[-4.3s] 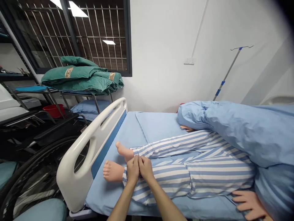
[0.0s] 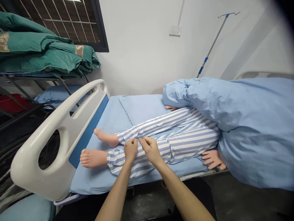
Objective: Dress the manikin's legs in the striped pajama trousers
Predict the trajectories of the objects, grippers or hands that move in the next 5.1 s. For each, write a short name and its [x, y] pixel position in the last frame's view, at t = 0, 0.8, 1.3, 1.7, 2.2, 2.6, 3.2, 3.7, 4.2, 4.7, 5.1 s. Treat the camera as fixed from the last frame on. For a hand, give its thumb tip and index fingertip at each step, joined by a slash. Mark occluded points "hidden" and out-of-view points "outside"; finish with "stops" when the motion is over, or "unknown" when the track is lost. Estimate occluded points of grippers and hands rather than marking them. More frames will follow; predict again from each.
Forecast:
blue and white striped pajama trousers: [166, 142] [167, 142] [166, 140] [166, 141] [167, 140] [159, 143] [163, 142] stops
left hand: [136, 140]/[135, 146] [135, 129]/[138, 135] [138, 133]/[141, 138] [142, 132]/[142, 138] [147, 132]/[148, 139] [150, 134]/[150, 140] [162, 131]/[162, 137] stops
right hand: [137, 141]/[144, 150] [141, 131]/[140, 139] [140, 133]/[142, 140] [145, 134]/[147, 141] [149, 131]/[150, 138] [156, 131]/[161, 137] [163, 130]/[164, 135] [165, 130]/[165, 136] stops

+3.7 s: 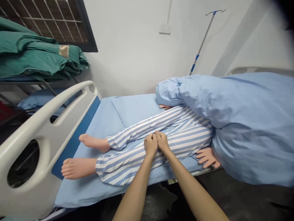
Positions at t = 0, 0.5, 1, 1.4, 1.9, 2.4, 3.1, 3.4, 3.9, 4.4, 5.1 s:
blue and white striped pajama trousers: [156, 145] [157, 145] [156, 144] [156, 144] [156, 144] [155, 145] [161, 143] [164, 141] [164, 142] stops
left hand: [154, 134]/[155, 141] [154, 134]/[155, 141] [153, 134]/[156, 140] [154, 134]/[156, 140] [154, 134]/[155, 141] [153, 134]/[155, 141] [158, 134]/[159, 140] [159, 129]/[162, 134] [161, 131]/[163, 136] [164, 132]/[166, 137] [168, 130]/[170, 136]
right hand: [157, 132]/[157, 138] [157, 133]/[157, 140] [156, 133]/[157, 139] [157, 133]/[157, 139] [156, 133]/[156, 139] [156, 133]/[156, 139] [159, 131]/[162, 137] [163, 130]/[163, 135] [164, 130]/[165, 136] [166, 131]/[170, 137] [171, 129]/[173, 135]

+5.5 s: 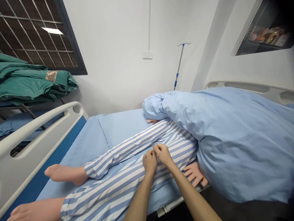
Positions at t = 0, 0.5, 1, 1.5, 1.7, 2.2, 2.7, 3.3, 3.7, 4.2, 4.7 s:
left hand: [153, 150]/[155, 157] [154, 151]/[155, 157] [156, 148]/[159, 154] [157, 149]/[159, 156] [157, 145]/[158, 151] [159, 144]/[160, 151] [162, 144]/[162, 150] [164, 141]/[168, 146] [168, 143]/[169, 148] [104, 168]/[100, 177] [93, 182]/[95, 188]
right hand: [154, 146]/[159, 152] [155, 147]/[159, 154] [159, 145]/[161, 152] [160, 144]/[164, 150] [161, 143]/[162, 151] [162, 143]/[163, 150] [164, 140]/[166, 146] [167, 137]/[167, 145] [170, 139]/[170, 144] [168, 142]/[170, 147] [158, 140]/[160, 146]

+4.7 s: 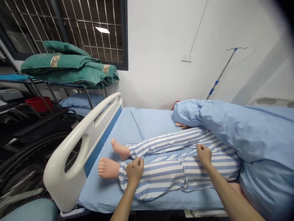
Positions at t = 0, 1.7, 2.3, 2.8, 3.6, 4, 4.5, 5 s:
left hand: [139, 160]/[139, 166] [135, 155]/[136, 153] [142, 151]/[144, 156] [143, 151]/[145, 157] [145, 150]/[147, 155] [149, 152]/[150, 159] [153, 151]/[154, 157] [155, 153]/[157, 159]
right hand: [196, 145]/[199, 151] [139, 154]/[138, 160] [145, 150]/[144, 158] [145, 151]/[145, 158] [149, 150]/[149, 156] [152, 152]/[151, 159] [157, 152]/[154, 159] [158, 153]/[156, 160]

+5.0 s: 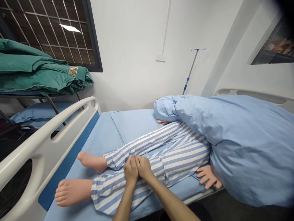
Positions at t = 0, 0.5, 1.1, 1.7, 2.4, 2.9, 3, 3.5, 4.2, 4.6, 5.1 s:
blue and white striped pajama trousers: [159, 161] [160, 160] [160, 161] [160, 160] [160, 159] [161, 157] [161, 157] [162, 157] [162, 157] stops
left hand: [133, 158]/[136, 164] [139, 153]/[140, 160] [141, 155]/[143, 161] [144, 151]/[147, 158] [147, 152]/[149, 158] [150, 149]/[152, 155] [150, 149]/[152, 155] [154, 149]/[155, 156] [157, 147]/[160, 152] [161, 146]/[163, 153] [163, 146]/[164, 153]
right hand: [136, 157]/[136, 164] [142, 153]/[140, 161] [144, 153]/[142, 161] [149, 150]/[148, 158] [150, 150]/[149, 159] [155, 148]/[154, 155] [155, 148]/[153, 155] [157, 148]/[155, 156] [160, 146]/[159, 154] [164, 146]/[163, 154] [165, 145]/[165, 152]

